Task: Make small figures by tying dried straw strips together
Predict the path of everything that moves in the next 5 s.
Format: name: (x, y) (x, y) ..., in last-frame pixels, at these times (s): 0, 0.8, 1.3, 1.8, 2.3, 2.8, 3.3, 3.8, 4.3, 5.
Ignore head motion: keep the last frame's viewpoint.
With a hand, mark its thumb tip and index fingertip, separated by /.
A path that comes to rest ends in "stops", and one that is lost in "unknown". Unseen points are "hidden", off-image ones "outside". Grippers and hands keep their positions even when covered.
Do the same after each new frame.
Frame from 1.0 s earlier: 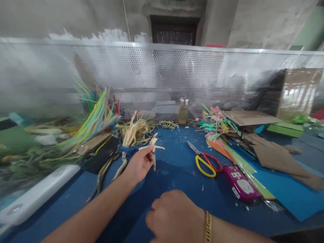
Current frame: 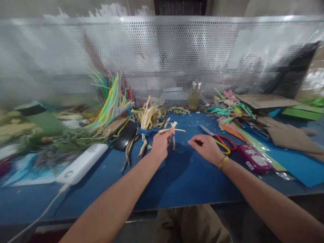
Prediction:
small cross-shaped straw figure: (173, 132) (186, 139) (187, 140) (187, 147) (186, 145) (184, 149) (184, 140) (187, 149) (195, 149) (195, 149)
narrow dried straw strip: hidden hidden hidden hidden hidden hidden hidden (171, 126) (167, 126) (186, 128)
left hand: (176, 129)/(173, 133) (188, 137)/(183, 137) (190, 139)/(187, 142) (186, 134)/(182, 141) (186, 139)/(183, 143) (184, 144)/(182, 146) (183, 135)/(180, 138) (161, 122)/(162, 123) (161, 133)/(159, 133) (174, 134)/(173, 136)
right hand: (190, 142)/(192, 148) (188, 141)/(186, 138) (184, 133)/(187, 137) (183, 138)/(186, 140) (184, 134)/(185, 137) (181, 138)/(185, 141) (183, 136)/(184, 137) (184, 135)/(185, 139) (192, 128)/(193, 132) (191, 131)/(191, 120)

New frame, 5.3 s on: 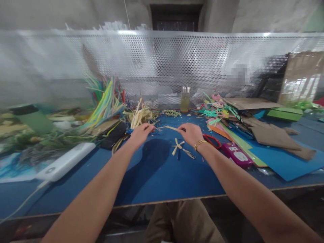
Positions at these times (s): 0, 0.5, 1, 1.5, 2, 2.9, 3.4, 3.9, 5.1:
narrow dried straw strip: (169, 128) (171, 133) (171, 133) (171, 133) (171, 132) (175, 133) (178, 134) stops
long folded husk strip: hidden hidden hidden (135, 125) (148, 132) (167, 128) (172, 126) (178, 123) (170, 131)
left hand: (153, 126)/(154, 130) (136, 128)/(138, 127) (143, 133)/(145, 131) (137, 122)/(135, 119) (141, 128)/(140, 126) (166, 135)/(163, 138) (163, 134)/(158, 140) unknown
right hand: (179, 130)/(178, 132) (176, 130)/(176, 130) (175, 131)/(175, 132) (174, 131)/(174, 132) (174, 131)/(174, 133) (170, 128)/(168, 126) (179, 120)/(178, 120) (184, 120)/(185, 113) (176, 121)/(177, 126)

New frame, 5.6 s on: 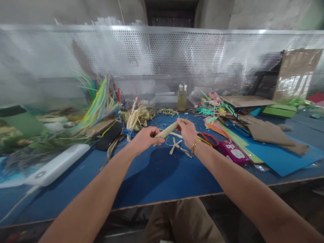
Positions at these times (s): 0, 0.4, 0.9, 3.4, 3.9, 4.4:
long folded husk strip: (168, 130) (150, 125) (144, 132) stops
straw bundle tied with blue: (132, 122) (132, 122) (132, 122) (138, 109) (133, 115) (134, 107)
left hand: (165, 140)/(159, 139) (143, 130)/(143, 127) (143, 122)/(131, 118) (141, 121)/(138, 111) (140, 108)/(122, 95) (137, 108)/(134, 106)
right hand: (177, 118)/(177, 124) (172, 128)/(176, 122) (168, 130)/(168, 128) (168, 131)/(167, 132) stops

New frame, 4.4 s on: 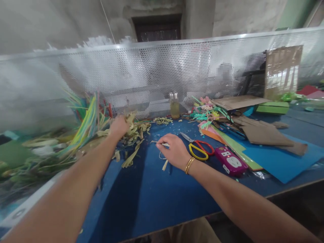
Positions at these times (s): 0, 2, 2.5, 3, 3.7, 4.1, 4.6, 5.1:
wide tapered corn husk: hidden hidden (151, 128) (155, 134) (157, 135) (156, 135) (160, 137) (160, 137)
straw bundle tied with blue: (120, 125) (99, 138) stops
right hand: (159, 145)/(158, 147) (172, 128)/(172, 129) (155, 141)/(155, 136) (159, 141)/(161, 137) (161, 140)/(161, 138) (163, 139)/(161, 134) (161, 135)/(163, 136) (156, 137)/(162, 139)

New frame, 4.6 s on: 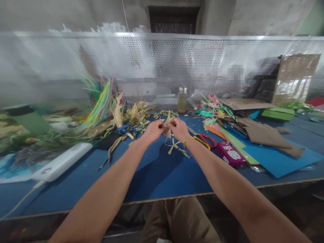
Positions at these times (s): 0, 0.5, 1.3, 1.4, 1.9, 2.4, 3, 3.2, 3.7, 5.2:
wide tapered corn husk: (168, 126) (167, 125) (162, 126) (162, 126) (161, 125) (164, 124) (159, 127) (158, 128) (162, 123) (166, 113)
left hand: (167, 129)/(162, 131) (165, 128)/(163, 130) (161, 122)/(159, 126) (160, 121)/(158, 126) (159, 120)/(158, 124) (157, 116)/(157, 118) (157, 118)/(154, 120) (153, 118)/(150, 119) (166, 120)/(163, 126) (163, 123)/(163, 120)
right hand: (168, 124)/(170, 126) (164, 125)/(168, 127) (167, 129)/(164, 126) (167, 129)/(163, 128) (164, 125)/(163, 130) (168, 124)/(168, 129) (160, 128)/(162, 133) (159, 129)/(160, 134) (167, 127)/(166, 128) (165, 123)/(167, 122)

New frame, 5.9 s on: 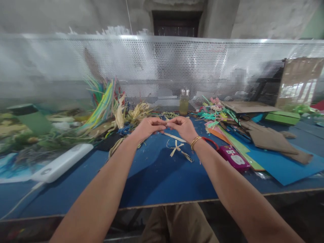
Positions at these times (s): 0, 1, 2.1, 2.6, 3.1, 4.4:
wide tapered corn husk: (167, 122) (167, 114) (167, 115) (166, 113) (166, 112) (167, 117)
right hand: (167, 125)/(168, 124) (169, 122)/(172, 124) (171, 125)/(175, 125) (169, 124)/(170, 122) (170, 122)/(169, 121) (171, 124)/(175, 119)

